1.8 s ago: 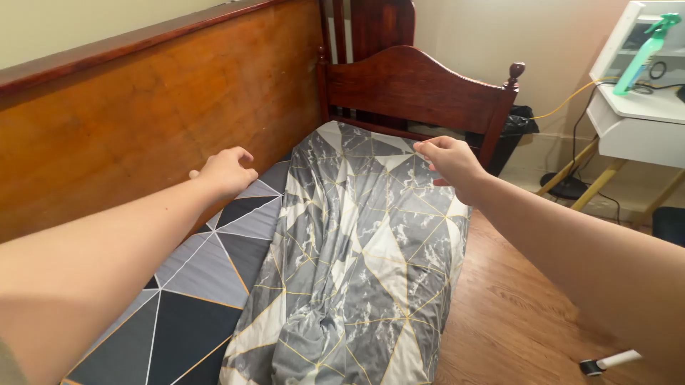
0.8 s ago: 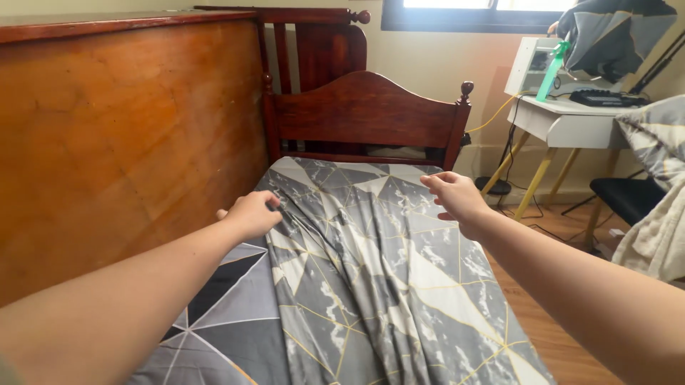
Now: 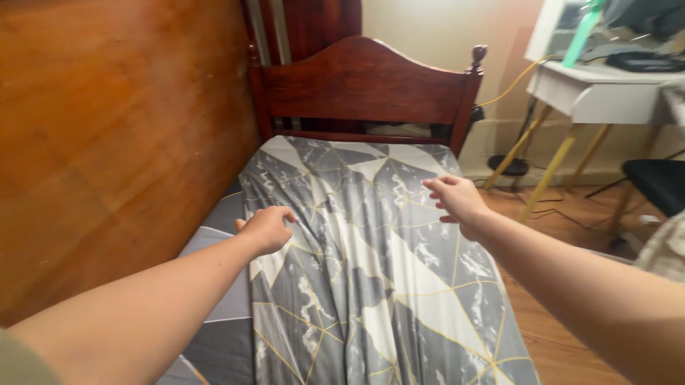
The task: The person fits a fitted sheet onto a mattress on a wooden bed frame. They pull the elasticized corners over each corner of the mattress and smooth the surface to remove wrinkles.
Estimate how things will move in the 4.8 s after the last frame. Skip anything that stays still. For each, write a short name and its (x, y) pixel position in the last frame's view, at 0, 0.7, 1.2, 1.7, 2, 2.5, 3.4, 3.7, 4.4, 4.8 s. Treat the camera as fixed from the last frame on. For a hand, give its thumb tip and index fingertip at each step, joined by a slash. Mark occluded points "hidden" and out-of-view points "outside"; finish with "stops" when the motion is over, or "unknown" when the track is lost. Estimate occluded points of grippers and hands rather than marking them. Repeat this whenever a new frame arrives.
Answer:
gray and white marble-patterned fitted sheet: (369, 262) (369, 262) (369, 262) (369, 288) (349, 287) (301, 302) (310, 260) (310, 260) (303, 240) (272, 239)
left hand: (286, 233)/(294, 222) (276, 226)/(288, 220) (261, 296)/(279, 289) (276, 307)/(290, 304) (256, 312)/(259, 316) (177, 333)/(182, 335) (265, 264)/(277, 255) (256, 264)/(268, 258) (273, 247)/(279, 249) (235, 260)/(240, 260)
right hand: (425, 182)/(427, 189) (383, 205)/(383, 209) (292, 333)/(310, 332) (290, 362)/(296, 357) (257, 377)/(264, 369) (249, 341)/(261, 334) (324, 276)/(333, 267) (318, 263)/(326, 258) (309, 281)/(315, 279) (248, 311)/(244, 307)

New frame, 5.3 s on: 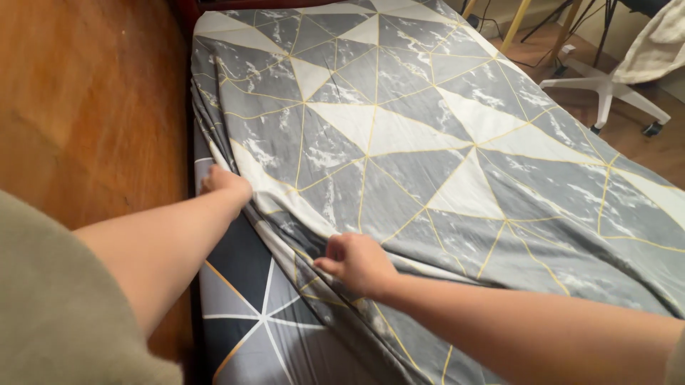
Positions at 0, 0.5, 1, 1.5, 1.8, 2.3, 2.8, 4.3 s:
gray and white marble-patterned fitted sheet: (428, 176) (437, 178) (432, 185) (433, 188) (437, 181) (448, 203) (426, 214) (399, 256)
left hand: (233, 179)/(227, 177) (252, 180)/(261, 181) (225, 222)/(209, 224) (224, 229)/(217, 220) (219, 224)/(210, 216) (232, 298)/(226, 287) (233, 255)/(226, 240) (276, 248)/(201, 236)
right hand: (319, 267)/(335, 258) (320, 279)/(321, 269) (267, 338)/(263, 323) (278, 340)/(265, 309) (351, 318)/(348, 297) outside/(259, 382) (388, 245)/(381, 235) (403, 243)/(405, 221)

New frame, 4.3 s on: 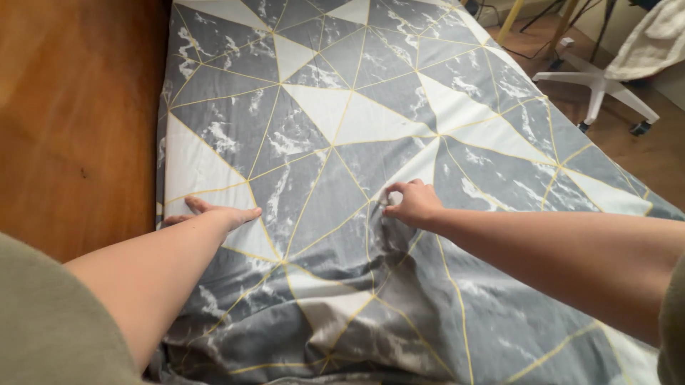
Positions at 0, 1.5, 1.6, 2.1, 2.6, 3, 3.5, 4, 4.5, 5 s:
gray and white marble-patterned fitted sheet: (391, 187) (391, 187) (391, 187) (391, 187) (391, 187) (391, 187) (391, 187) (391, 187) (391, 187) (328, 198)
left hand: (260, 214)/(187, 198) (254, 180)/(238, 164) (238, 200)/(215, 187) (225, 221)/(191, 219) (229, 249)/(195, 244) (233, 260)/(199, 254) (252, 283)/(214, 280) (251, 297)/(211, 294) (200, 276)/(163, 278) (184, 234)/(193, 245)
right hand: (385, 214)/(389, 193) (283, 177)/(277, 159) (317, 167)/(317, 149) (354, 174)/(354, 156) (352, 174)/(349, 158) (349, 177)/(346, 160) (306, 157)/(301, 139) (280, 168)/(273, 155) (277, 145)/(274, 132) (212, 166)/(198, 165)

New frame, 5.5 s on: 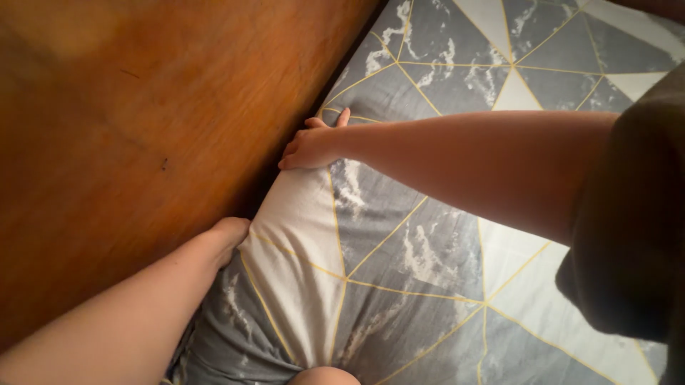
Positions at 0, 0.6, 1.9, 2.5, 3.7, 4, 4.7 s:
gray and white marble-patterned fitted sheet: (439, 251) (447, 257) (431, 200) (460, 156) (503, 238) (518, 232) (522, 264)
left hand: (261, 224)/(262, 234) (326, 163)/(303, 169) (274, 255)/(249, 241) (288, 277)/(280, 245) (301, 323)/(292, 279) (299, 310)/(296, 278) (222, 279)/(224, 266)
right hand: (284, 165)/(288, 159) (319, 163)/(318, 143) (325, 138)/(326, 125) (348, 258)/(352, 195) (291, 356)/(301, 278) (307, 370)/(313, 291) outside/(323, 354)

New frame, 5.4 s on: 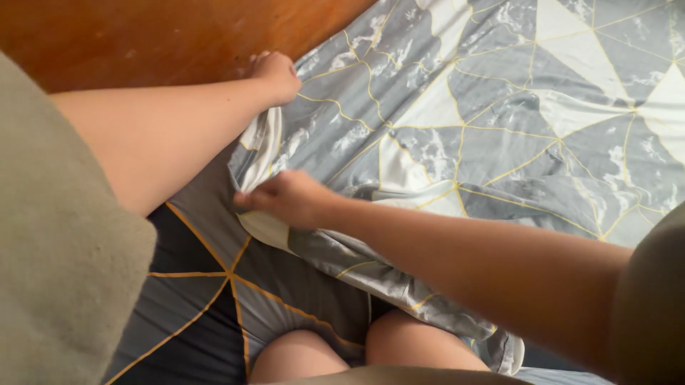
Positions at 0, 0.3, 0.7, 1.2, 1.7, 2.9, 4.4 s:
gray and white marble-patterned fitted sheet: (482, 160) (476, 176) (483, 171) (489, 182) (502, 179) (539, 170) (475, 165)
left hand: (290, 81)/(296, 80) (290, 96)/(286, 91) (290, 112)/(286, 107) (289, 123)/(288, 120) (328, 104)/(328, 102) (292, 108)/(283, 104) (242, 139)/(256, 142)
right hand: (246, 197)/(272, 206) (365, 107)/(376, 102) (400, 139)/(403, 139) (426, 116)/(435, 117) (478, 154)/(486, 162) (477, 206)/(489, 211) (289, 213)/(296, 208)

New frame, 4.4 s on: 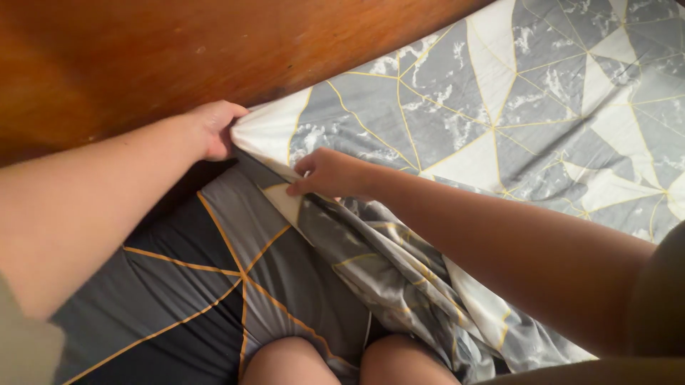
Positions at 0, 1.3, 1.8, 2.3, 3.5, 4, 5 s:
gray and white marble-patterned fitted sheet: (482, 182) (540, 148) (499, 144) (524, 151) (644, 229) outside hidden
left hand: (257, 115)/(270, 120) (274, 170)/(254, 136) (276, 148)/(261, 110) (381, 193)/(332, 167) (374, 280)/(374, 275) (274, 360)/(297, 314) unknown
right hand: (288, 195)/(296, 191) (459, 208)/(481, 152) (447, 213)/(470, 161) (459, 175)/(476, 153) outside outside outside

